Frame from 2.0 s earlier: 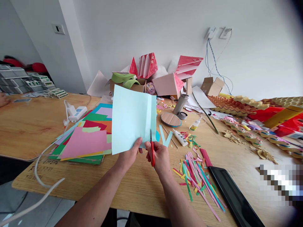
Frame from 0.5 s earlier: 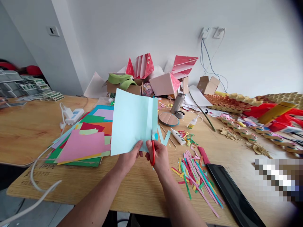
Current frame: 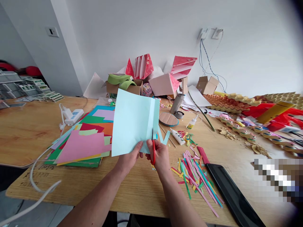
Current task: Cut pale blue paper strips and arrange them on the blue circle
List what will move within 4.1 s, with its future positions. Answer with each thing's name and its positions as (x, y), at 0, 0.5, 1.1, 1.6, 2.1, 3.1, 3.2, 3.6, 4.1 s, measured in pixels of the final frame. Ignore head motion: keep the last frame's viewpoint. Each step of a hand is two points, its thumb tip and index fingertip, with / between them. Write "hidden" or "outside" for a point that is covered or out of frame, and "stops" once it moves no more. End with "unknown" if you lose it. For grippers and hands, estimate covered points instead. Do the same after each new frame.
pale blue paper sheet: (134, 122) (135, 124) (136, 124) (137, 125) (138, 127) stops
red-handled scissors: (153, 148) (155, 148) (155, 148) (156, 147) (158, 146) stops
left hand: (144, 141)/(142, 149) (145, 142)/(143, 151) (147, 142)/(144, 149) (148, 143)/(144, 152) (150, 144)/(144, 154) stops
right hand: (146, 139)/(148, 150) (148, 139)/(151, 149) (148, 138)/(151, 149) (150, 138)/(152, 149) (150, 137)/(154, 148) (152, 136)/(155, 148) (151, 136)/(155, 148) (153, 135)/(154, 148) (154, 135)/(155, 148)

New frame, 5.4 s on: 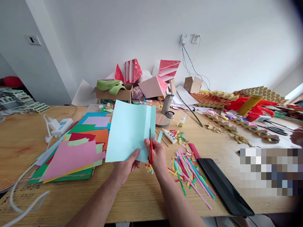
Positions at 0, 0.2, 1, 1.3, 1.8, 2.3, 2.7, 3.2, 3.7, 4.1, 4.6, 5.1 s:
red-handled scissors: (151, 148) (151, 148) (152, 147) (152, 146) (152, 146) (153, 146) (153, 146) (153, 146) (155, 145) (154, 145) (156, 144) (157, 144)
left hand: (142, 148)/(139, 156) (142, 149)/(138, 156) (143, 150)/(138, 157) (143, 149)/(139, 156) (143, 150)/(139, 157) (143, 150)/(139, 157) (143, 150)/(139, 157) (143, 151)/(140, 158) (144, 152)/(140, 159) (145, 152)/(140, 162) stops
right hand: (145, 138)/(147, 149) (144, 139)/(147, 150) (146, 136)/(149, 148) (146, 137)/(149, 148) (146, 137)/(149, 148) (146, 138)/(150, 149) (146, 137)/(151, 149) (147, 137)/(150, 149) (149, 136)/(151, 148) (148, 136)/(152, 148) (151, 135)/(153, 146) (152, 134)/(154, 146)

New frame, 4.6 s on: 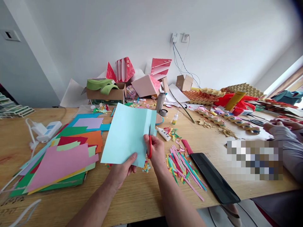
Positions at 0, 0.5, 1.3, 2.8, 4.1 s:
pale blue paper sheet: (128, 135) (128, 135) (130, 136) (132, 137) (130, 141)
left hand: (139, 153)/(135, 162) (139, 153)/(135, 163) (141, 153)/(135, 164) (141, 155)/(136, 164) (141, 159)/(134, 169)

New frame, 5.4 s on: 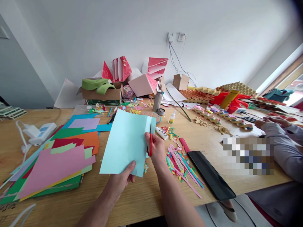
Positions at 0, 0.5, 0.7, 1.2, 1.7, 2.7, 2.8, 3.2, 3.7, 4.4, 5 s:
pale blue paper sheet: hidden (128, 143) (128, 143) (129, 143) (130, 144) (130, 144) (130, 144) (130, 144) (121, 138) (108, 130) (99, 123)
red-handled scissors: (151, 141) (152, 141) (152, 140) (152, 140) (154, 140) (155, 138) (155, 138) (156, 138) (145, 142) (142, 147) (137, 150)
pale blue paper strip: hidden (154, 128) (154, 128) (155, 128) (157, 128) (158, 127) (158, 127) (155, 133) (150, 142) stops
right hand: (145, 132)/(148, 144) (145, 132)/(148, 144) (146, 132)/(149, 144) (146, 131)/(150, 144) (149, 131)/(152, 144) (150, 129)/(152, 142) (151, 129)/(152, 142) (152, 128)/(151, 141) (142, 135)/(138, 142) (132, 149)/(133, 148) (128, 145)/(128, 150)

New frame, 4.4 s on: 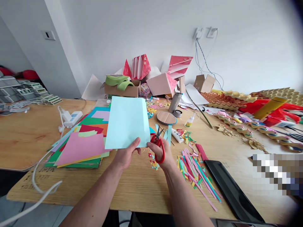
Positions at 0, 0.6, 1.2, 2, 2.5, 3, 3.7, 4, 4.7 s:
pale blue paper sheet: (128, 122) (121, 115) (116, 117) (117, 117) (118, 117) (118, 117) (118, 117) (118, 117) (120, 118)
red-handled scissors: (158, 144) (152, 146) (142, 153) stops
left hand: (141, 137)/(138, 135) (130, 129)/(127, 125) (127, 129)/(127, 125) (128, 129)/(130, 127) (128, 129)/(130, 126) (128, 129)/(128, 125) (128, 129)/(128, 125) (128, 129)/(126, 124) (130, 130)/(128, 124)
right hand: (148, 144)/(149, 144) (145, 139)/(143, 145) (135, 146)/(136, 155) (135, 146)/(137, 154) (134, 147)/(139, 154) stops

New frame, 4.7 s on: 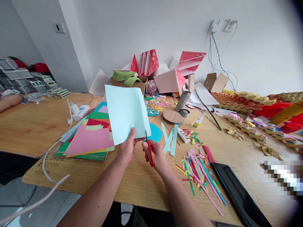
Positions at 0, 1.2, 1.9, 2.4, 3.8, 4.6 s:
pale blue paper sheet: (127, 113) (131, 114) (134, 115) (134, 116) (138, 117) (138, 117)
red-handled scissors: (149, 149) (151, 149) (152, 149) (152, 148) (155, 147) (155, 147)
left hand: (137, 127)/(135, 121) (139, 128)/(136, 122) (141, 129)/(139, 125) (141, 130)/(138, 124) (144, 132)/(140, 125) (144, 132)/(140, 126)
right hand: (141, 142)/(145, 151) (142, 140)/(145, 150) (142, 141)/(146, 150) (142, 139)/(147, 150) (146, 137)/(147, 149) (146, 137)/(150, 150)

